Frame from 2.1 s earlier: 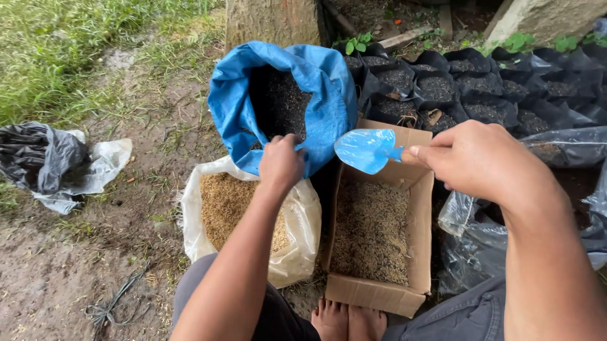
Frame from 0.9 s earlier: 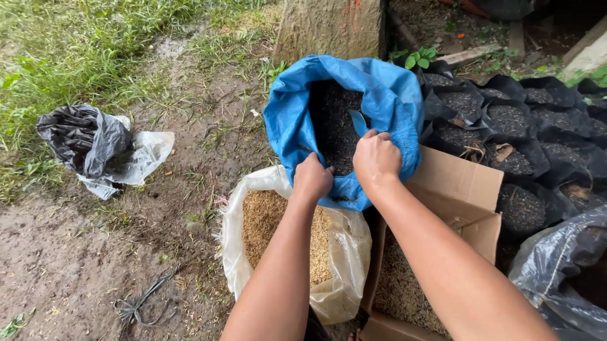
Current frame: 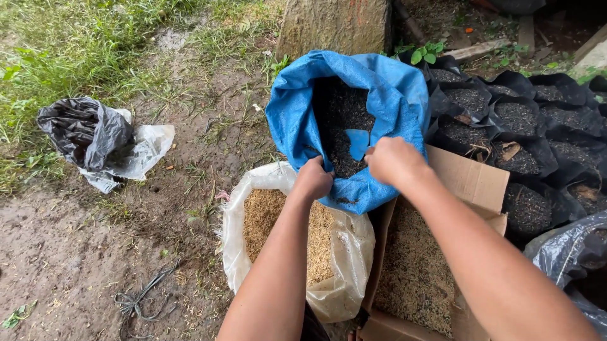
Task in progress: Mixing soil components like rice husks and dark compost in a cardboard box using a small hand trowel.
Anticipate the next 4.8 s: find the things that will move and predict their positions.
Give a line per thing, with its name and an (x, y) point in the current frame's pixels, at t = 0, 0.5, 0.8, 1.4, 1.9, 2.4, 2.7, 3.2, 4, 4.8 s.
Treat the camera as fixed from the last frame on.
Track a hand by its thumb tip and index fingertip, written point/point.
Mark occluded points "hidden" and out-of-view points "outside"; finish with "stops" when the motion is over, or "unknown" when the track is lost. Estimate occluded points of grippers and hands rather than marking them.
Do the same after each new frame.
small blue hand trowel: (362, 145) (356, 157) (348, 148) (347, 140) (360, 145) (374, 154) (371, 159) (399, 176) (511, 299) (488, 296)
left hand: (332, 171)/(326, 165) (322, 180)/(317, 160) (322, 184)/(324, 167) (327, 176)/(327, 168) (319, 155)/(309, 155) (330, 156)/(318, 149) (323, 159)/(313, 151) (331, 162)/(324, 152) (430, 178)/(419, 173) (454, 239)/(442, 226)
right hand: (369, 158)/(379, 161) (367, 161)/(374, 166) (346, 159)/(354, 166) (347, 150)/(356, 160) (364, 156)/(374, 165) (383, 165)/(389, 178) (380, 169)/(386, 183) (418, 189)/(421, 204) (549, 329)/(536, 321) (519, 317)/(519, 323)

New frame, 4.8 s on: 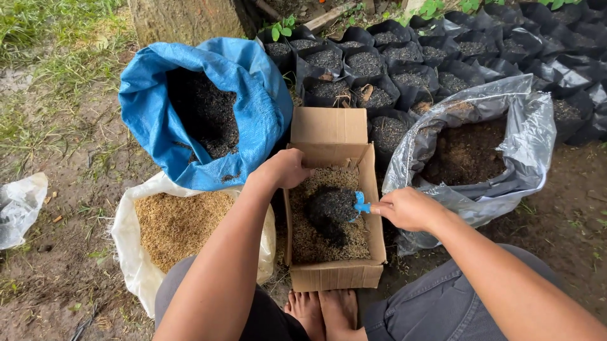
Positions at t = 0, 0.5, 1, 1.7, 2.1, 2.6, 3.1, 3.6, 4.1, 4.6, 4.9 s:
small blue hand trowel: (358, 205) (356, 219) (359, 192) (333, 169) (260, 160) (225, 135) (194, 133) (200, 146) (210, 148) stops
left hand: (309, 169)/(305, 164) (308, 171)/(302, 164) (307, 170)/(301, 162) (224, 140)/(221, 141) (205, 156)/(181, 155) (202, 162)/(202, 167) (195, 169)/(199, 171) (193, 170)/(197, 171) (193, 169)/(198, 170) (198, 167)/(200, 167) (200, 163)/(203, 167)
right hand: (378, 210)/(384, 216) (377, 220)/(386, 224) (378, 205)/(385, 195) (356, 182)/(380, 193) (285, 169)/(305, 184) (242, 133)/(258, 130) (211, 109)/(227, 114) (208, 123)/(229, 134) (212, 133)/(233, 142) (213, 149)/(230, 152) (214, 150)/(227, 154)

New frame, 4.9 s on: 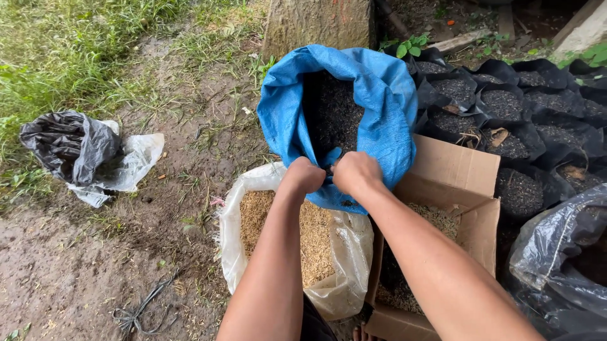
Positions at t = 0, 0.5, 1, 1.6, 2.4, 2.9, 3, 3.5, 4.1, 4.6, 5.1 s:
small blue hand trowel: (332, 158) (332, 152) (340, 150) (361, 153) (503, 240) (508, 265) (503, 264) (491, 254) (488, 301) (473, 298) (473, 281)
left hand: (317, 174)/(315, 176) (317, 163)/(314, 169) (314, 150)/(300, 144) (312, 146)/(305, 140) (443, 161)/(427, 151) (450, 203)/(443, 191) (452, 205)/(443, 194) (442, 204)/(435, 192) (435, 203)/(428, 192) (436, 201)/(428, 189) (387, 167)/(377, 173)
right hand: (336, 165)/(345, 171) (335, 165)/(341, 166) (349, 164)/(366, 166) (378, 171)/(395, 172) (540, 281)/(555, 280) (536, 299)/(553, 303) (529, 294)/(546, 298) (515, 284)/(532, 286) (516, 312)/(536, 337) (514, 306)/(517, 312) (516, 305)/(534, 306)

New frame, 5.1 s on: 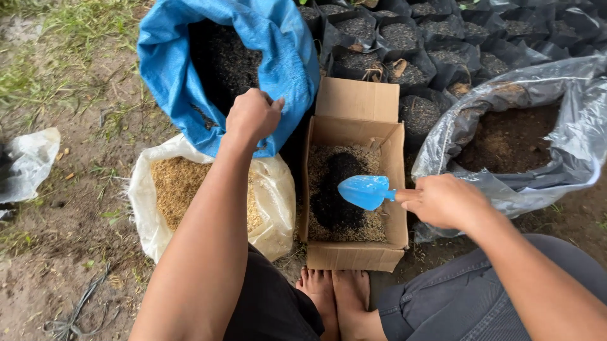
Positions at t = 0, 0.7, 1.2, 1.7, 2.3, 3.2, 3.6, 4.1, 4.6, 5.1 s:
small blue hand trowel: (375, 193) (273, 117) (244, 115) (236, 111) (235, 98) (238, 95) (255, 96) (361, 127) (404, 184) (400, 209)
left hand: (280, 105)/(275, 113) (220, 124)/(200, 118) (216, 128)/(214, 126) (208, 129)/(208, 129) (212, 125)/(214, 125) (212, 107)/(205, 102) (219, 94)/(207, 88) (308, 82)/(292, 85) (373, 159)/(362, 153) (357, 184)/(356, 182)
right hand: (406, 202)/(422, 200) (295, 125)/(315, 118) (263, 94)/(275, 92) (251, 109)/(260, 115) (240, 105)/(248, 111) (247, 105)/(252, 108) (271, 108)/(271, 104) (386, 147)/(386, 133) (418, 202)/(417, 190) (418, 222)/(418, 212)

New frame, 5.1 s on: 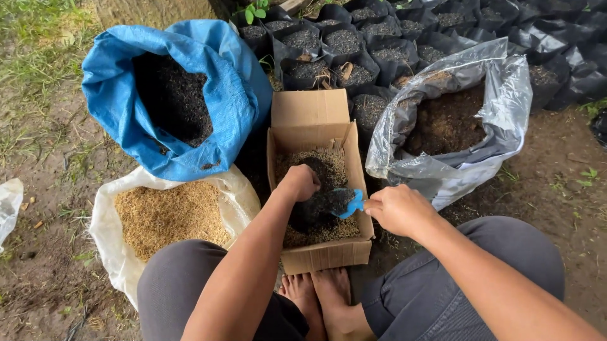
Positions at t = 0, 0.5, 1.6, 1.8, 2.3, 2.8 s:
small blue hand trowel: (352, 203) (346, 181) (334, 159) (327, 170) (302, 221) (321, 155)
left hand: (318, 186)/(318, 185) (307, 172)/(303, 172) (296, 160)/(291, 154) (296, 158)/(291, 152) (296, 158)/(292, 150) (301, 165)/(295, 159)
right hand: (367, 212)/(370, 203) (369, 190)/(371, 190) (348, 166)/(354, 167) (342, 176)/(347, 175) (317, 214)/(319, 203) (336, 162)/(342, 159)

